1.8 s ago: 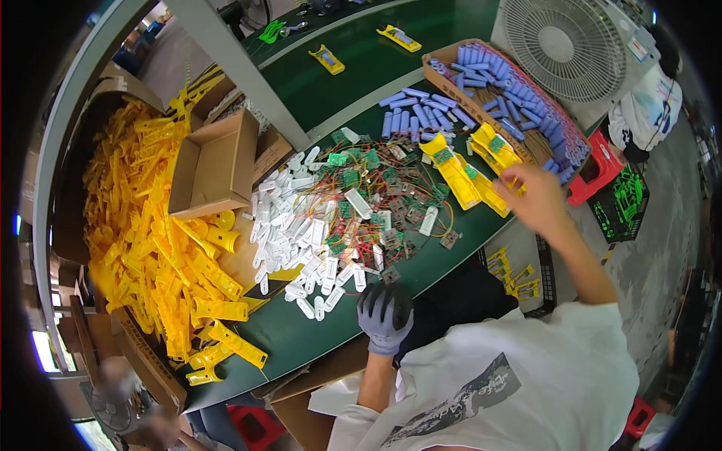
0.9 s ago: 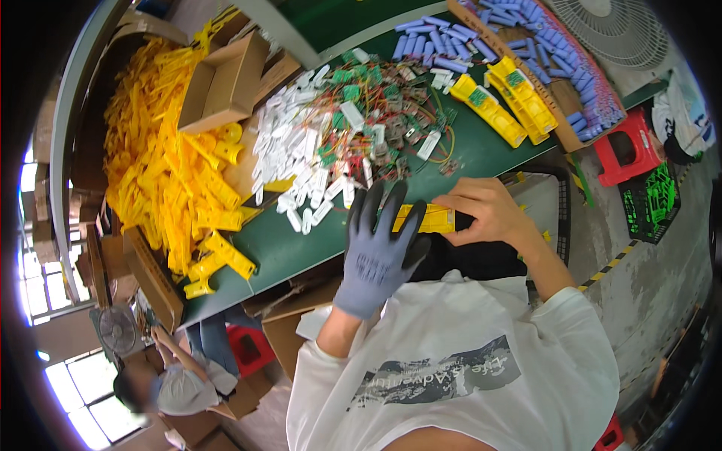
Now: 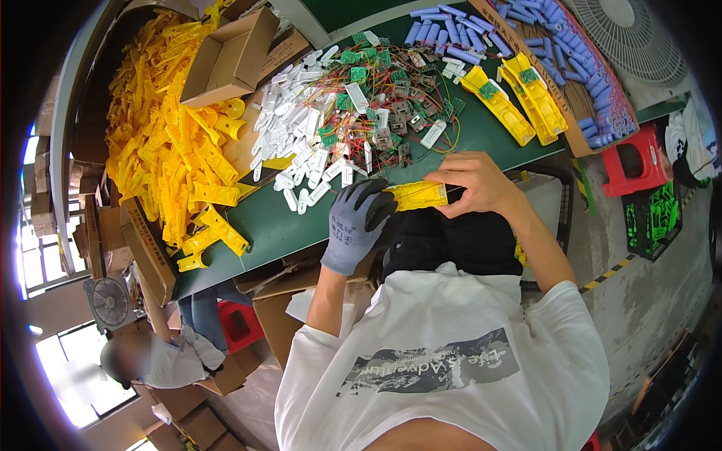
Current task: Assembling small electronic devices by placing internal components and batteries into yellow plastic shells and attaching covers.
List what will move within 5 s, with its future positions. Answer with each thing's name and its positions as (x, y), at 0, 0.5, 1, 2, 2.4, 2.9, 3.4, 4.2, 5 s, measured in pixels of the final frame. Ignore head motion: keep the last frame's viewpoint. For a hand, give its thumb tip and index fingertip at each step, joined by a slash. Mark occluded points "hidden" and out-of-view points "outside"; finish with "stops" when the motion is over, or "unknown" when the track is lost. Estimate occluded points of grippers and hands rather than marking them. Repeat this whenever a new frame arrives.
yellow plastic shell with circuit board: (406, 196) (411, 186) stops
small white plastic piece: hidden hidden hidden hidden hidden hidden hidden (462, 57) (440, 164)
left hand: (388, 209)/(388, 199) (395, 201)/(391, 190) (396, 201)/(392, 188) (398, 202)/(392, 191) (401, 203)/(393, 190) (396, 197)/(390, 187) stops
right hand: (443, 206)/(432, 181) (467, 66)/(469, 65) (466, 65)/(468, 62) (456, 96)/(460, 93) (444, 196)/(450, 196) (448, 185)/(447, 180) (468, 67)/(469, 66) (466, 57)/(471, 58) (457, 181)/(450, 175)

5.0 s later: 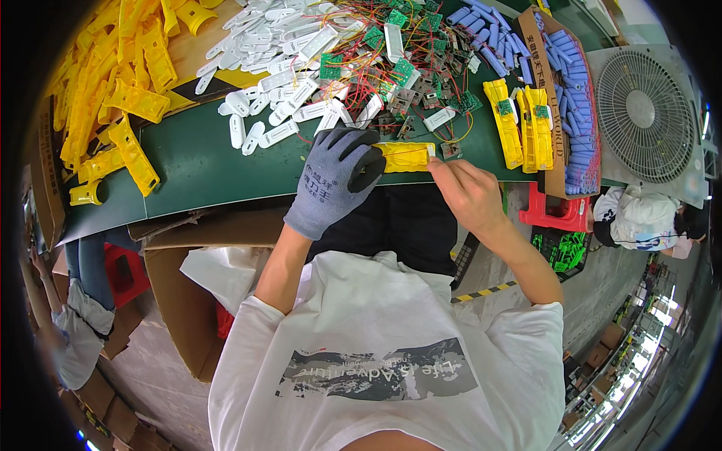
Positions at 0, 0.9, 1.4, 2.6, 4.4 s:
yellow plastic shell with circuit board: (394, 157) (392, 153) (388, 154) (378, 161) outside
blue cylindrical battery: hidden hidden (467, 126) (387, 155) hidden
right hand: (441, 174)/(438, 166) (483, 54)/(492, 55) (483, 113)/(474, 93) (400, 166)/(405, 157) outside

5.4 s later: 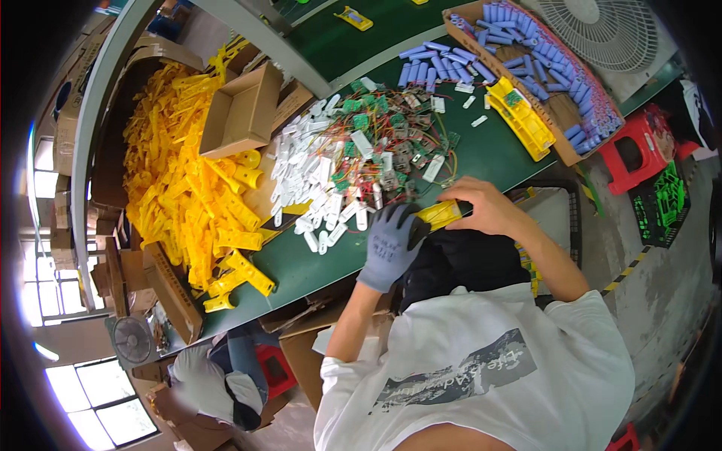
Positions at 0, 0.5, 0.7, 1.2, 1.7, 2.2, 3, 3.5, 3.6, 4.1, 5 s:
yellow plastic shell with circuit board: (434, 216) (425, 204) (423, 206) (417, 205) (415, 215) (412, 216) (413, 217) (419, 216) (418, 213) (426, 208) (419, 211)
blue cylindrical battery: hidden hidden hidden (420, 133) (422, 208) (419, 208) (418, 209) (418, 211) (417, 211) (430, 203) (425, 205)
small white plastic piece: (478, 121) (478, 121) (478, 121) (478, 121) (478, 121) (478, 121) (478, 121) (478, 121) (478, 121) (480, 116) (456, 189)
left hand: (422, 229)/(419, 218) (416, 223)/(410, 215) (417, 223)/(411, 216) (418, 217)/(411, 212) (417, 225)/(410, 213) (412, 226)/(407, 211) (414, 223)/(407, 208) (423, 223)/(413, 208) stops
right hand: (452, 225)/(443, 197) (439, 121)/(438, 113) (431, 61)/(435, 55) (438, 125)/(433, 114) (446, 208)/(441, 201) (439, 209)/(430, 200) (439, 207)/(435, 201) (442, 208)/(435, 203) (439, 211)/(432, 204) (487, 111)/(491, 107) (467, 191)/(460, 186)

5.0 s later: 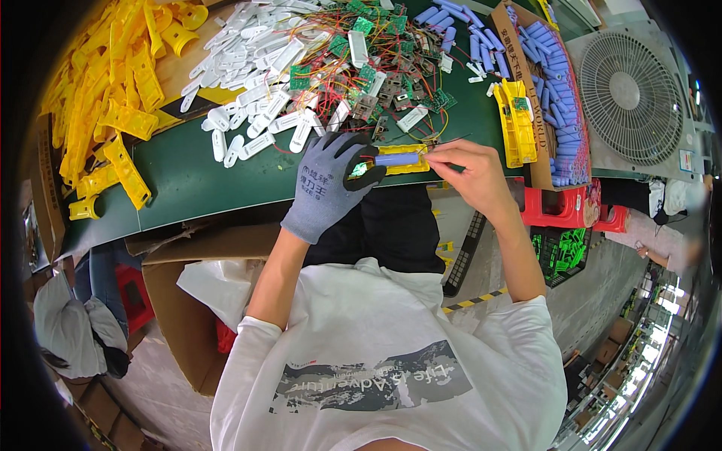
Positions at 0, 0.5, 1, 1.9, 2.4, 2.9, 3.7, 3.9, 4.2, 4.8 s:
yellow plastic shell with circuit board: (390, 162) (392, 164) (391, 164) (387, 168) (404, 154) outside outside outside stops
yellow plastic shell with circuit board: (519, 121) (519, 121) (519, 121) (519, 121) (519, 121) (519, 121) (519, 121) (519, 127) (462, 154) (425, 170)
blue cylindrical battery: (397, 159) (400, 161) (400, 161) (395, 166) (422, 150) outside outside outside stops
small white plastic piece: (426, 157) (432, 151) (425, 164) (422, 160) (466, 146) hidden hidden hidden hidden hidden
left hand: (376, 173)/(368, 151) (379, 175)/(374, 154) (379, 175)/(374, 153) (375, 178)/(367, 156) (361, 210)/(326, 147) (455, 198)/(472, 173) (498, 152)/(514, 142) (498, 163)/(519, 158) (445, 197)/(471, 193) (402, 174)/(414, 147)
right hand: (435, 164)/(432, 155) (438, 158)/(435, 136) (439, 158)/(422, 123) (424, 173)/(418, 151) (451, 169)/(449, 137) outside outside outside (485, 220)/(494, 164) (433, 187)/(439, 155)

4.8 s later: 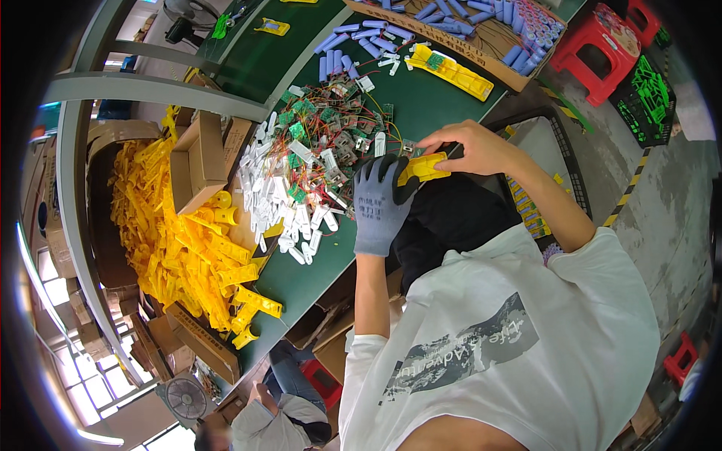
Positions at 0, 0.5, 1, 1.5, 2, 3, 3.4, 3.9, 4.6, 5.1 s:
yellow plastic shell with circuit board: (419, 169) (428, 153) (410, 161) (413, 159) (409, 163) (414, 161) (412, 163) (413, 161) (396, 174) (396, 174)
blue cylindrical battery: hidden hidden hidden (359, 55) (423, 152) (420, 155) (419, 155) (420, 153) (407, 158) (407, 158)
small white plastic piece: hidden hidden hidden hidden hidden hidden hidden hidden (450, 145) (467, 167)
left hand: (415, 183)/(402, 159) (417, 161)/(409, 154) (403, 180)/(394, 173) (408, 175)/(397, 168) (405, 178)/(393, 166) (418, 178)/(404, 164) (417, 177)/(405, 163) (418, 175)/(405, 162) (451, 202)/(424, 184) (464, 194)/(453, 172)
right hand: (441, 173)/(421, 147) (454, 157)/(434, 134) (414, 119)/(399, 107) (355, 59)/(352, 50) (426, 156)/(422, 142) (395, 58)/(397, 54) (387, 56)/(387, 50) (394, 53)/(388, 48) (459, 134)/(450, 133) (472, 165)/(466, 153)

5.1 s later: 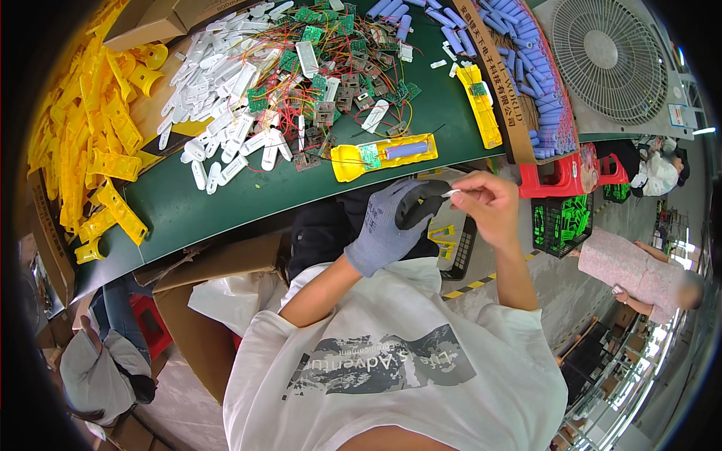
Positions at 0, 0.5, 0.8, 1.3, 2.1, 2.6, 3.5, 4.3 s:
yellow plastic shell with circuit board: (384, 154) (401, 149) (397, 148) (401, 153) outside outside stops
yellow plastic shell with circuit board: (481, 105) (481, 105) (481, 105) (481, 105) (481, 105) (504, 63) (478, 187) (365, 159)
blue cylindrical battery: (407, 149) (414, 147) (411, 148) (412, 153) outside outside stops
small white plastic piece: (450, 194) (433, 146) (433, 142) (433, 150) hidden hidden hidden hidden
left hand: (429, 213)/(436, 190) (407, 173)/(403, 130) (399, 167)/(390, 126) (402, 172)/(400, 131) (387, 213)/(394, 189) (382, 192)/(388, 168) (425, 196)/(431, 178) (333, 171)/(333, 160)
right hand: (454, 195)/(456, 182) (443, 154)/(443, 146) (442, 157)/(441, 149) (436, 172)/(447, 164) outside (470, 114)/(492, 101) (442, 193)/(455, 161) (452, 76)/(452, 72)

